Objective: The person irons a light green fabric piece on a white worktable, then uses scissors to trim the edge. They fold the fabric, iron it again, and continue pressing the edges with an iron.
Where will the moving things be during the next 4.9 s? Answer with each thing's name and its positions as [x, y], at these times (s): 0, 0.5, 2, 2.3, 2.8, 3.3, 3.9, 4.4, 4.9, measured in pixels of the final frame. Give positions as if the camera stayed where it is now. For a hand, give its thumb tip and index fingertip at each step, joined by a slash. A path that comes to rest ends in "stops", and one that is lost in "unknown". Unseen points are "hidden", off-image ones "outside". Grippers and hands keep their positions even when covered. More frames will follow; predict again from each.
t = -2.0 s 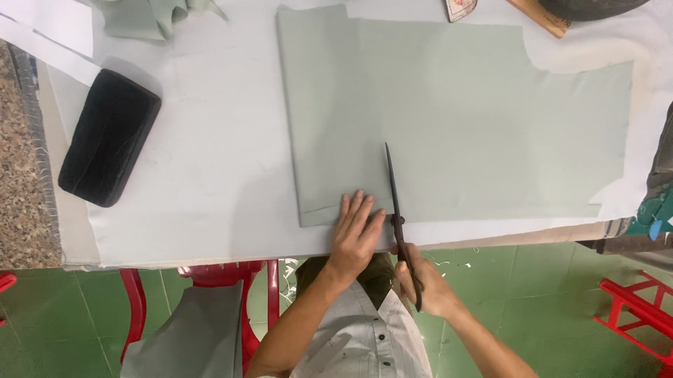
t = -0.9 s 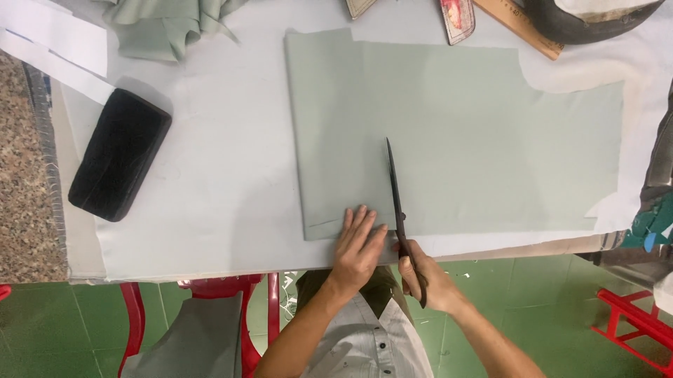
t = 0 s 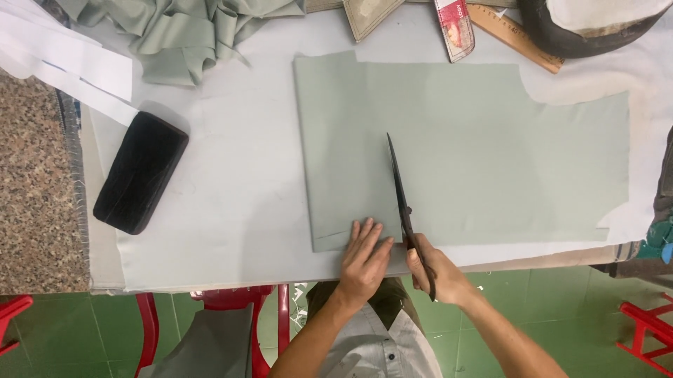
large black tailor's scissors: [405, 216] [405, 211] [405, 177] [406, 172] [404, 166] [400, 160] [403, 156] [445, 284] [488, 266]
wide light green fabric panel: [457, 155] [459, 155] [461, 154] [461, 155] [461, 155] [461, 154] [461, 156] [467, 162] [488, 176]
left hand: [387, 244]/[393, 238] [388, 244]/[394, 238] [389, 244]/[395, 239] [388, 244]/[394, 239] [388, 244]/[394, 239] [389, 244]/[394, 240] [389, 243]/[393, 238] [382, 245]/[381, 239] [384, 248]/[378, 242]
right hand: [406, 247]/[401, 258] [406, 243]/[404, 256] [406, 205]/[411, 225] [410, 198]/[411, 221] [408, 191]/[412, 214] [404, 183]/[409, 207] [407, 181]/[407, 205] [459, 327]/[440, 314] [479, 308]/[462, 286]

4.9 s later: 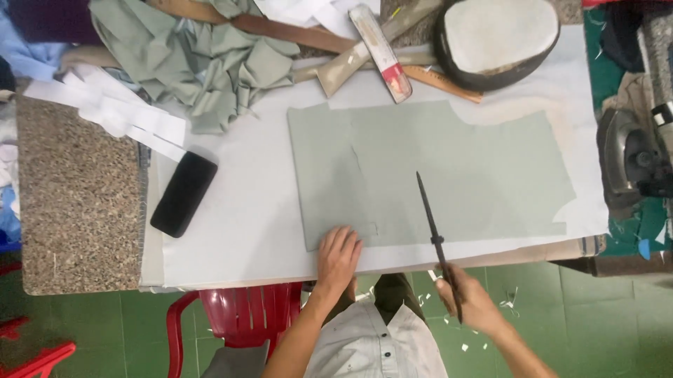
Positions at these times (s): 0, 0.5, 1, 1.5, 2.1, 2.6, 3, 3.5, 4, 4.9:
large black tailor's scissors: [439, 245] [377, 78] [364, 77] stops
wide light green fabric panel: [431, 176] [418, 172] [416, 175] [429, 172] [409, 170] [308, 240] [277, 374] outside outside hidden
left hand: [360, 241]/[355, 236] [337, 244]/[333, 241] [363, 256]/[353, 240] [359, 244]/[354, 243] [248, 227]/[253, 233] outside outside outside outside [352, 203]/[328, 181]
right hand: [439, 282]/[431, 273] [402, 106]/[388, 85] [419, 145]/[420, 123] [435, 231]/[438, 217] [420, 262]/[438, 222] [389, 276]/[382, 249] [329, 303]/[314, 315] outside outside [450, 138]/[462, 115]

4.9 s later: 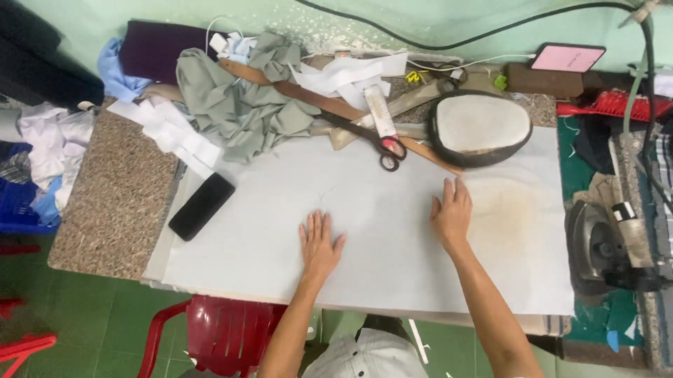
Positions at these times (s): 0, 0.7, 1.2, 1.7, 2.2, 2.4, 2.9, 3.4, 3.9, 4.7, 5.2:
long light green fabric piece: [226, 105] [226, 105] [226, 105] [213, 92] [370, 213] [382, 220] [380, 234] [366, 247] [375, 254] [430, 267] [450, 307]
left hand: [345, 237]/[328, 215] [335, 230]/[320, 210] [236, 214]/[212, 201] [237, 215]/[215, 203] [245, 213]/[214, 200] [334, 227]/[330, 214] [418, 242]/[431, 236] [427, 277]/[432, 269] [437, 320]/[441, 316] [385, 256]/[390, 244] [447, 288]/[442, 231]
right hand: [437, 198]/[448, 180] [370, 180]/[370, 161] [225, 127]/[236, 117] [255, 104]/[260, 92] [500, 248]/[512, 234] [494, 251]/[499, 239] [458, 263]/[459, 248] [452, 239]/[445, 232] [455, 279]/[459, 266] [546, 286]/[550, 260] [516, 281]/[510, 250]

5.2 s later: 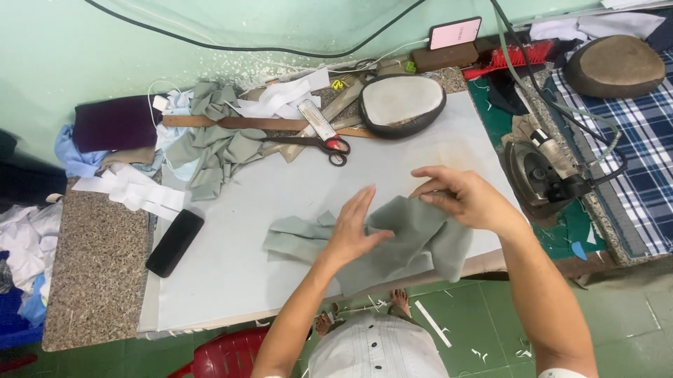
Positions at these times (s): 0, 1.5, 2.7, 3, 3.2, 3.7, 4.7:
long light green fabric piece: [384, 239] [347, 292] [333, 257] stops
black rectangular pressing block: [175, 243] [175, 243] [281, 201] [300, 179] stops
left hand: [393, 236]/[373, 188] [182, 308]/[183, 287] [290, 213]/[290, 189] [337, 224]/[334, 204] [325, 256]/[314, 240] [248, 293]/[220, 290] [228, 290]/[206, 283]
right hand: [426, 200]/[413, 177] [451, 224]/[455, 230] [371, 250]/[375, 233] [379, 246]/[387, 231] [404, 262]/[422, 240] [408, 268]/[421, 242] [413, 266]/[428, 243]

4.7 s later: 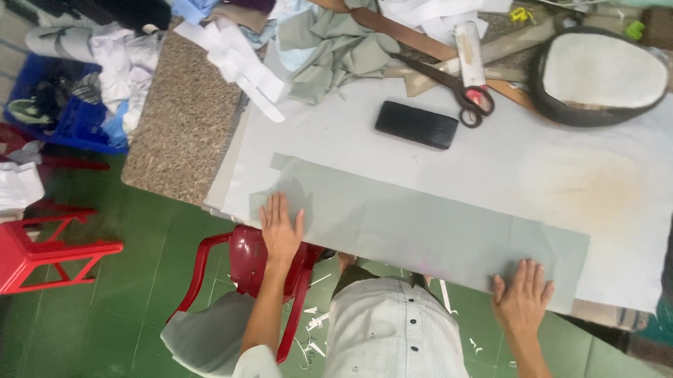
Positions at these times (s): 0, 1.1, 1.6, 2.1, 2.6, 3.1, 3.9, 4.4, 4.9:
long light green fabric piece: [415, 229] [394, 225] [394, 225] [394, 225] [394, 225] [394, 225] [394, 225] [394, 225] [381, 226]
black rectangular pressing block: [416, 125] [416, 125] [433, 147] [413, 223] [275, 190] [273, 190] [488, 246] [571, 261] [572, 251]
metal steam iron: outside outside outside [619, 238] [368, 221] [389, 226] [602, 202] [597, 185] [539, 190]
left hand: [301, 211]/[282, 194] [423, 166]/[411, 136] [430, 169]/[429, 139] [416, 245]/[412, 220] [272, 199]/[271, 191] [287, 201]/[271, 191] [511, 264]/[512, 238] [585, 280]/[572, 251] [419, 235]/[402, 210]
right hand: [497, 278]/[525, 261] outside outside [639, 224]/[663, 223] [328, 227]/[346, 216] [361, 217]/[381, 217] [631, 178]/[651, 177] [619, 169]/[629, 156] [540, 197]/[550, 172]

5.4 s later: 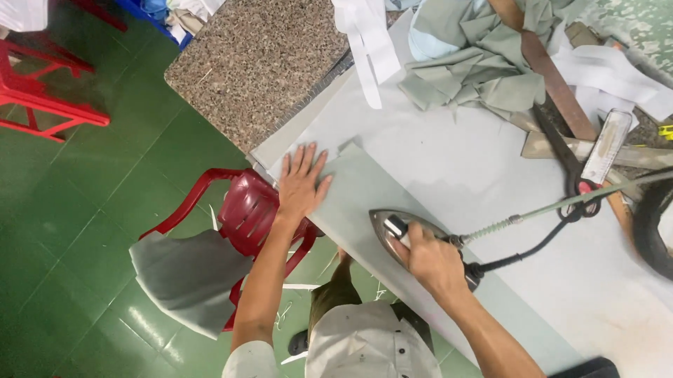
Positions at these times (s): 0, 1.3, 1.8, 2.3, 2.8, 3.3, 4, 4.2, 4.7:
long light green fabric piece: [410, 247] [405, 247] [400, 245] [418, 265] [434, 270] stops
black rectangular pressing block: [587, 370] [587, 370] [587, 370] [587, 370] [587, 370] outside [548, 217] [575, 201] [610, 213]
metal steam iron: [415, 242] [366, 179] [340, 130] [400, 198] [562, 311] outside [663, 340] [662, 339] [668, 335]
left hand: [331, 178]/[327, 153] [323, 189]/[311, 164] [329, 195]/[308, 165] [328, 194]/[310, 165] [379, 233]/[368, 204] outside [538, 233]/[566, 223] [559, 216]/[590, 208] [554, 261]/[581, 240]
right hand: [393, 242]/[413, 232] [343, 186]/[366, 170] [318, 117]/[342, 116] [384, 181]/[405, 190] [552, 296]/[567, 300] [657, 316]/outside [653, 323]/[672, 330] [648, 323]/[672, 334] [653, 320]/outside

